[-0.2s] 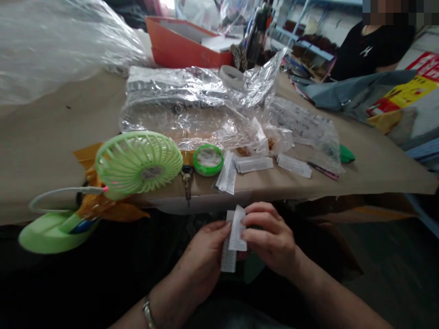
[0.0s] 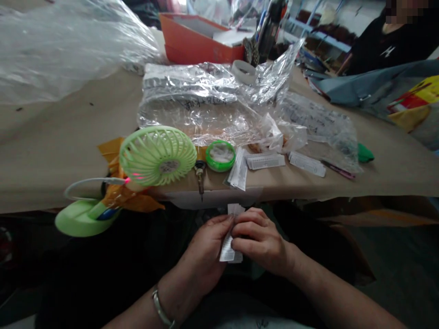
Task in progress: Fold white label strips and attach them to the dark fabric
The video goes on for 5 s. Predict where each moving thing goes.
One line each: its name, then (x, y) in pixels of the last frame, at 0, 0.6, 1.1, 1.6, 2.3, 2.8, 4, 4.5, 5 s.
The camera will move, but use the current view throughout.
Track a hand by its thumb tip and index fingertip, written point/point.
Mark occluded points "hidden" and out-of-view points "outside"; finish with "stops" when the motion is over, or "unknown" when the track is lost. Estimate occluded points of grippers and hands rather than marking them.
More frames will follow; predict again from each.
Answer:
white label strips: (232, 236) (229, 238) (237, 252) (230, 246) (221, 240) (202, 216) (202, 206) hidden hidden
white label strips: hidden hidden hidden hidden hidden hidden hidden (237, 173) (241, 210)
left hand: (242, 218)/(244, 220) (239, 219)/(244, 224) (248, 235)/(252, 252) (240, 230)/(246, 240) (233, 225)/(235, 243) (202, 222)/(209, 217) (195, 209)/(202, 215) (211, 225)/(213, 217) (240, 199)/(248, 203)
right hand: (236, 241)/(232, 247) (244, 246)/(242, 235) (248, 242)/(235, 229) (240, 233)/(233, 211) (228, 218)/(232, 222) (208, 213)/(209, 218) (207, 209)/(207, 206) (245, 193)/(238, 181) (252, 226)/(244, 226)

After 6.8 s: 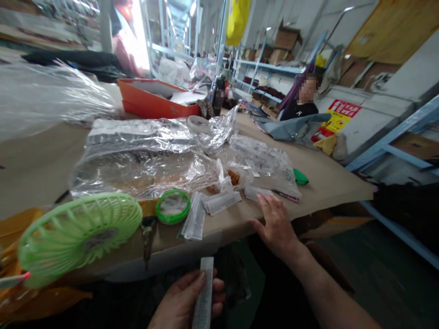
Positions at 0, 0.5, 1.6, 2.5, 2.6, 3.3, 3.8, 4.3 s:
white label strips: (204, 294) hidden (182, 321) outside outside outside (147, 290) (147, 283)
right hand: (247, 224)/(253, 200) (263, 222)/(258, 219) (193, 320)/outside (188, 307)/(183, 277) (189, 308)/(183, 279) (174, 290)/(179, 298) (155, 285)/(156, 292) (155, 279)/(155, 286)

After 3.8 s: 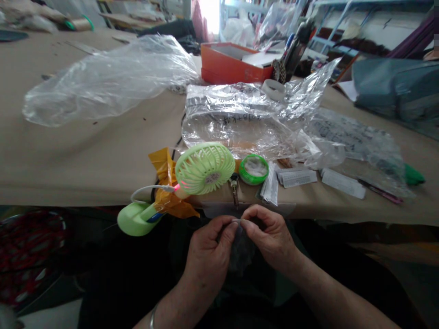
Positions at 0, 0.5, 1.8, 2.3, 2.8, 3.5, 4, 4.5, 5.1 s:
white label strips: hidden hidden hidden (281, 190) (279, 235) (286, 248) (284, 244) (275, 249) (277, 253)
left hand: (236, 227)/(241, 228) (232, 220)/(239, 223) (237, 238)/(239, 235) (264, 245)/(268, 248) (290, 218)/(289, 223) (290, 229)/(295, 233) (296, 232)/(295, 236) (285, 234)/(283, 240) (287, 236)/(290, 239)
right hand: (244, 222)/(244, 227) (243, 218)/(243, 222) (282, 188)/(281, 188) (292, 206)/(282, 203) (297, 236)/(291, 218) (303, 242)/(296, 245) (291, 260)/(285, 261) (326, 205)/(331, 186) (290, 252)/(287, 259)

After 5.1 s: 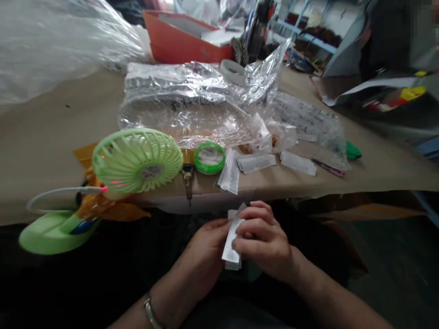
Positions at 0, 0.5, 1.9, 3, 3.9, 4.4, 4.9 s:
white label strips: (233, 241) (222, 241) (217, 257) (201, 255) (191, 213) (192, 209) hidden
left hand: (243, 222)/(247, 224) (230, 222)/(232, 225) (227, 236)/(234, 246) (211, 231)/(218, 248) (186, 216)/(194, 218) (186, 214)/(195, 222) (203, 227)/(206, 219)
right hand: (244, 238)/(240, 246) (226, 249)/(223, 258) (226, 241)/(218, 222) (206, 226)/(210, 230) (195, 211)/(195, 217) (195, 214)/(196, 215) (236, 197)/(230, 182)

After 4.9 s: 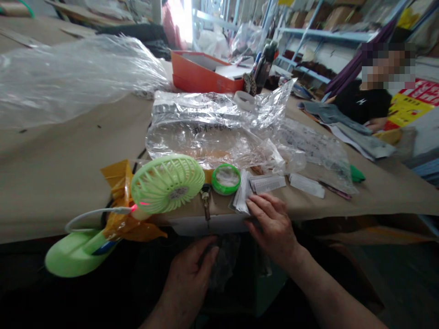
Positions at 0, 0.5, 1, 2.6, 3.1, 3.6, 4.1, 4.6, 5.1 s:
white label strips: (244, 195) (250, 246) (245, 265) (253, 268) (248, 273) (243, 279) (243, 288) (238, 287) (229, 283)
left hand: (218, 249)/(220, 241) (250, 231)/(255, 236) (253, 241)/(250, 240) (262, 252)/(260, 249) (254, 251)/(256, 248) (251, 254)/(252, 251) (253, 259)/(257, 271) (251, 259)/(254, 267) (243, 256)/(243, 273)
right hand: (251, 219)/(246, 203) (261, 264)/(252, 265) (263, 212)/(263, 195) (315, 210)/(308, 209) (251, 278)/(248, 291) (250, 293)/(242, 297) (248, 256)/(238, 247) (245, 261)/(234, 246) (234, 253)/(235, 255)

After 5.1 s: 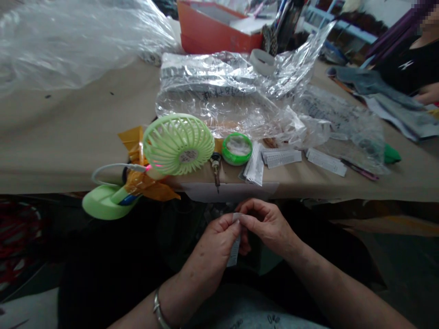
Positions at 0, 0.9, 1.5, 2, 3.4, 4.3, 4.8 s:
white label strips: (235, 240) (218, 203) (216, 198) (217, 197) hidden hidden hidden
white label strip: hidden hidden hidden hidden (265, 179) (255, 223) (254, 226)
white label strip: hidden hidden hidden hidden hidden (283, 175) (254, 226)
left hand: (249, 220)/(249, 234) (215, 207)/(222, 207) (211, 201)/(218, 204) (212, 202)/(220, 207) (254, 212)/(257, 215) (262, 207)/(266, 211) (261, 208)/(266, 217)
right hand: (240, 216)/(242, 219) (224, 203)/(224, 208) (222, 198)/(222, 203) (222, 203)/(222, 203) (277, 191)/(267, 189) (285, 190)/(279, 191) (260, 238)/(256, 244)

